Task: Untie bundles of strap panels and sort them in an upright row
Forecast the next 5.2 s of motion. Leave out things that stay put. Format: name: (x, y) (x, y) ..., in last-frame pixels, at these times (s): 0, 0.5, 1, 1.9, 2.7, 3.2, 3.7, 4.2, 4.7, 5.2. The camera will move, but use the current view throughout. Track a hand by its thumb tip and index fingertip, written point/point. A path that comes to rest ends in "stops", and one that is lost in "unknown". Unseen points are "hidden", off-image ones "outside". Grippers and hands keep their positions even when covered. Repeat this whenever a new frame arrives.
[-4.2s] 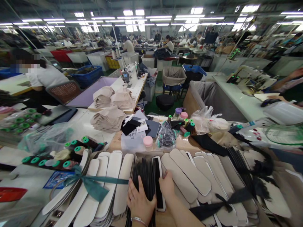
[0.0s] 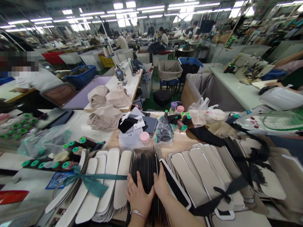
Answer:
row of dark-edged beige strap panels: (143, 180) (145, 178) (145, 176) (145, 179) (144, 179) (144, 181) (144, 183) (139, 184) stops
black strap panel with white border: (175, 184) (174, 183) (172, 186) (167, 191) (161, 184) hidden hidden hidden hidden hidden
left hand: (150, 185)/(137, 173) (154, 184)/(140, 171) (156, 184)/(141, 169) (154, 185)/(139, 170) (154, 186)/(139, 171) (144, 184)/(130, 170) (136, 214)/(141, 201) (139, 215)/(130, 201) (160, 203)/(159, 190) (124, 221)/(119, 207)
right hand: (154, 172)/(160, 163) (159, 168)/(158, 165) unknown

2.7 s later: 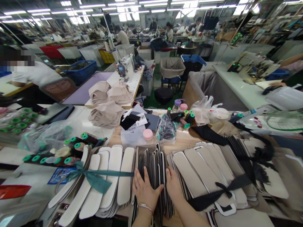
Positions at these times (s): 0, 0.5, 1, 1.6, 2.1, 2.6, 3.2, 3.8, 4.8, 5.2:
row of dark-edged beige strap panels: (150, 177) (149, 178) (149, 181) (144, 181) (143, 179) (144, 180) (148, 175) (155, 171) (150, 167) (149, 168)
left hand: (159, 183)/(145, 168) (149, 181)/(135, 167) (141, 211)/(146, 198) (144, 212)/(136, 198) (165, 201)/(164, 188) (129, 217)/(124, 204) (153, 209)/(159, 194) (165, 190)/(169, 176) (162, 185)/(162, 173) unknown
right hand: (168, 171)/(166, 168) (155, 171)/(160, 161) (151, 147)/(153, 140) (149, 152)/(151, 147) (149, 148)/(150, 146) (157, 170)/(161, 164) (164, 171)/(162, 167) (170, 174)/(167, 171) (165, 174)/(164, 170) (162, 174)/(162, 170)

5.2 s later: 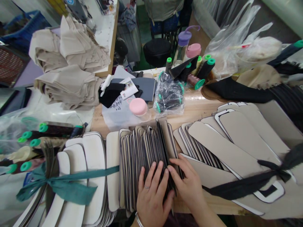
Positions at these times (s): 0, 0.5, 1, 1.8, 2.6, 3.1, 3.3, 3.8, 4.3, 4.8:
right hand: (172, 169)/(171, 162) (176, 168)/(171, 162) (173, 169)/(171, 162) (169, 170)/(169, 165) (169, 168)/(165, 164) (170, 167)/(166, 163) (165, 169)/(165, 166) (167, 169)/(163, 165) (165, 170)/(161, 166) (163, 171)/(161, 166)

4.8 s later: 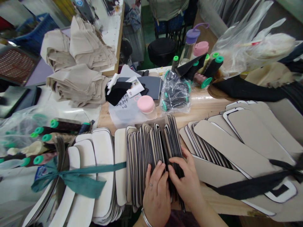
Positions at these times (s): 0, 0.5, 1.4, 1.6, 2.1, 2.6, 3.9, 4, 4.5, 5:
row of dark-edged beige strap panels: (154, 160) (154, 160) (152, 161) (152, 162) (152, 163) (152, 163) (149, 163) stops
left hand: (163, 183)/(169, 173) (162, 183)/(168, 175) (158, 186)/(164, 175) (157, 187)/(163, 176) (158, 188)/(162, 176) (156, 188)/(162, 177) (147, 189)/(154, 177) (147, 190)/(154, 177) (149, 189)/(153, 179) (136, 198)/(133, 182)
right hand: (173, 167)/(171, 161) (171, 167)/(168, 162) (166, 167)/(167, 165) (166, 167)/(167, 165) (169, 170)/(167, 163) (165, 170)/(165, 167) (159, 172)/(160, 167) (159, 172)/(159, 167) (157, 173)/(156, 169) (161, 173)/(155, 169)

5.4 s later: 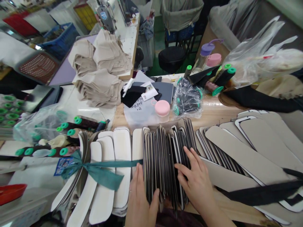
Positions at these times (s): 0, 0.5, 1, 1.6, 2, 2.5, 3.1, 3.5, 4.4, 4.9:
left hand: (153, 187)/(142, 167) (172, 181)/(153, 158) (170, 179)/(153, 159) (170, 179)/(153, 159) (169, 179)/(153, 160) (168, 178)/(153, 159) (167, 177)/(153, 159) (167, 178)/(153, 160) (166, 179)/(152, 159) (163, 179)/(151, 160)
right hand: (182, 171)/(176, 167) (180, 170)/(179, 167) (180, 171)/(179, 167) (180, 172)/(178, 168) (182, 171)/(178, 167) (179, 172)/(177, 166) (177, 172)/(176, 170) stops

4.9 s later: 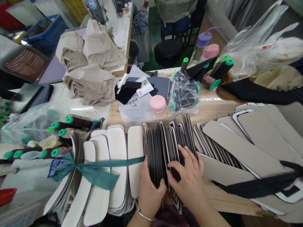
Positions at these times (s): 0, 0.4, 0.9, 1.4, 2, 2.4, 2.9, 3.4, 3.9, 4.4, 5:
left hand: (159, 178)/(147, 158) (159, 177)/(146, 158) (159, 176)/(146, 159) (157, 176)/(145, 159) (156, 176)/(146, 159) (156, 177)/(145, 160) (155, 176)/(145, 159) (154, 177)/(144, 159) (152, 175)/(145, 159) stops
right hand: (171, 170)/(171, 167) (171, 169)/(168, 165) (164, 170)/(167, 166) (165, 170)/(166, 164) (162, 173)/(164, 170) (164, 172)/(163, 169) (161, 173)/(162, 171) (164, 172)/(161, 169) (160, 173)/(161, 170) (159, 172)/(160, 169) (162, 170)/(160, 167)

